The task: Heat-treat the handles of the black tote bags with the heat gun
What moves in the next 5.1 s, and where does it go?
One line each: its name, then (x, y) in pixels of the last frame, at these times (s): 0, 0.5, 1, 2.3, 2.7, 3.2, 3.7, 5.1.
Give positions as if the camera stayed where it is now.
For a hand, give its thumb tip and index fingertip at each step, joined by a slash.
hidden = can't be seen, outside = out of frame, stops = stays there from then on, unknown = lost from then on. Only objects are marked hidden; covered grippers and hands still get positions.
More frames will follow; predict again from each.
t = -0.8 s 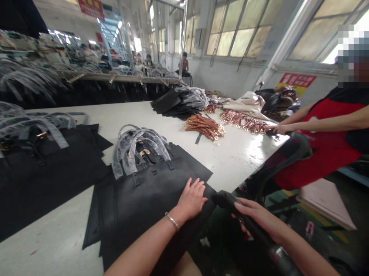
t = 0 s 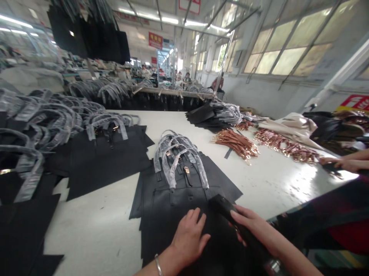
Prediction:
black heat gun with hose: (236, 222) (227, 206) (221, 210) (171, 202) (165, 201) (172, 194) (175, 201) (171, 209)
black tote bag panel with plastic-wrapped handle and gold buckle: (190, 226) (190, 226) (190, 226) (190, 226) (190, 226) (190, 226) (190, 226) (186, 214)
left hand: (207, 235)/(206, 215) (204, 230)/(206, 214) (197, 234)/(202, 218) (200, 235)/(200, 224) (201, 234)/(199, 226) (193, 228)/(195, 226) (153, 197)/(152, 198) (151, 202)/(157, 200)
right hand: (229, 210)/(227, 212) (215, 192)/(218, 200) (215, 202)/(214, 204) (159, 197)/(165, 202) (156, 199)/(161, 204) (163, 190)/(166, 185) (167, 200)/(170, 191) (165, 208)/(168, 196)

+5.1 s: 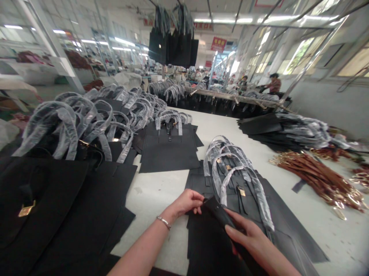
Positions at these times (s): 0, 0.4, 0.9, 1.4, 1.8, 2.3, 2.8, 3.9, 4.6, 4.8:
black heat gun with hose: (228, 226) (226, 223) (228, 222) (235, 226) (232, 228) (232, 230) (234, 230) (230, 223) (238, 227) (237, 227)
black tote bag panel with plastic-wrapped handle and gold buckle: (235, 238) (235, 237) (237, 237) (239, 247) (239, 247) (239, 247) (239, 247) (236, 244) (238, 248) (239, 250)
left hand: (203, 206)/(208, 206) (204, 208)/(205, 208) (203, 209)/(205, 208) (198, 203)/(201, 202) (201, 200)/(203, 204) (199, 192)/(201, 198) (203, 208)/(204, 206) (207, 210)/(206, 204) (204, 211)/(203, 203) (201, 204)/(205, 199)
right hand: (224, 223)/(220, 208) (223, 219)/(219, 205) (224, 221)/(220, 208) (233, 224)/(231, 210) (230, 231)/(228, 212) (232, 232)/(229, 213) (233, 232)/(228, 213) (225, 215)/(221, 204) (232, 218)/(228, 206) (230, 218)/(226, 206)

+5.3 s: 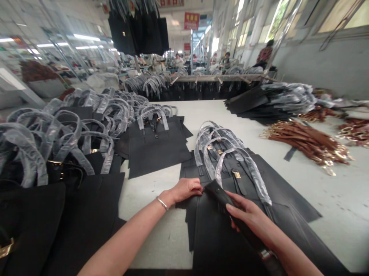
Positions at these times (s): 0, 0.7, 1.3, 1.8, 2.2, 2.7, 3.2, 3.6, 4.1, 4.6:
black heat gun with hose: (231, 210) (231, 211) (230, 213) (230, 216) (229, 220) (228, 224) (232, 229) (265, 229) (270, 242) (282, 243)
black tote bag panel with plastic-wrapped handle and gold buckle: (239, 228) (239, 228) (239, 228) (239, 228) (239, 228) (239, 228) (243, 228) (239, 232) (241, 243) (238, 243)
left hand: (203, 194)/(200, 195) (202, 195)/(202, 195) (197, 189)/(199, 190) (200, 190)/(198, 194) (196, 177)/(194, 181) (242, 178)/(243, 177) (228, 171)/(233, 170) (222, 195)/(224, 196) (234, 206)/(232, 209) (234, 207)/(234, 210)
right hand: (225, 204)/(223, 192) (226, 205)/(223, 193) (226, 209)/(223, 195) (229, 221)/(225, 201) (231, 225)/(224, 204) (231, 236)/(221, 207) (239, 250)/(227, 215) (270, 237)/(254, 210) (269, 236)/(255, 216) (283, 241)/(266, 218)

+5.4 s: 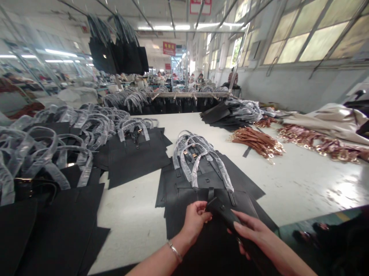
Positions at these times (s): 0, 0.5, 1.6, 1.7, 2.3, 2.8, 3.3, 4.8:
black heat gun with hose: (234, 224) (233, 214) (251, 226) (244, 225) (243, 211) (259, 219) (233, 218) (196, 213)
black tote bag panel with plastic-wrapped handle and gold buckle: (210, 228) (211, 230) (212, 232) (210, 232) (178, 219) (188, 219) (195, 224) (186, 224)
left hand: (216, 214)/(211, 206) (214, 213)/(211, 204) (189, 201)/(190, 195) (189, 202)/(190, 196) (161, 178)/(164, 167) (201, 171)/(203, 170) (196, 213)/(201, 205) (198, 244)/(194, 246)
right hand: (232, 219)/(226, 209) (230, 208)/(227, 199) (252, 226)/(248, 214) (246, 228)/(240, 213) (243, 206)/(237, 194) (259, 218)/(256, 209) (226, 210)/(222, 203) (187, 207)/(187, 201)

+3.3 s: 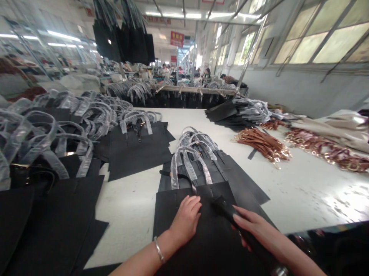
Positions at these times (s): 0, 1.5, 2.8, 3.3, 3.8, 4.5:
black heat gun with hose: (238, 223) (200, 216) (250, 195) hidden hidden (225, 187)
black tote bag panel with plastic-wrapped handle and gold buckle: (197, 226) (188, 225) (199, 233) (184, 210) (123, 163) (123, 163)
left hand: (198, 213)/(204, 206) (199, 245)/(195, 247) (185, 198)/(171, 190) (180, 179)/(173, 174) (170, 146)/(170, 139) (209, 206)/(213, 197)
right hand: (231, 214)/(226, 206) (191, 208)/(190, 201) (239, 187)/(236, 177) unknown

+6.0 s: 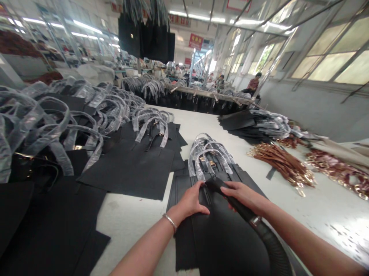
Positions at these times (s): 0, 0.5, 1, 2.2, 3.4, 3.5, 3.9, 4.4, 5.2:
black heat gun with hose: (231, 199) (238, 203) (258, 232) (256, 236) (248, 236) (247, 235) (247, 234) (235, 215) (239, 201)
black tote bag panel with plastic-wrapped handle: (222, 228) (224, 230) (231, 233) (231, 233) (227, 230) stops
left hand: (211, 216)/(206, 184) (211, 206)/(208, 186) (206, 194)/(208, 190) (208, 195)/(207, 197) (214, 194)/(212, 195) (214, 192)/(213, 194) (214, 197)/(211, 193) (216, 225)/(218, 213) (214, 228)/(217, 217)
right hand: (220, 190)/(222, 195) (228, 195)/(225, 191) (255, 227)/(248, 213) (259, 239)/(249, 222) (250, 243)/(244, 219) (249, 242)/(243, 219) (250, 238)/(242, 217) (229, 205)/(225, 207) (230, 194)/(230, 198)

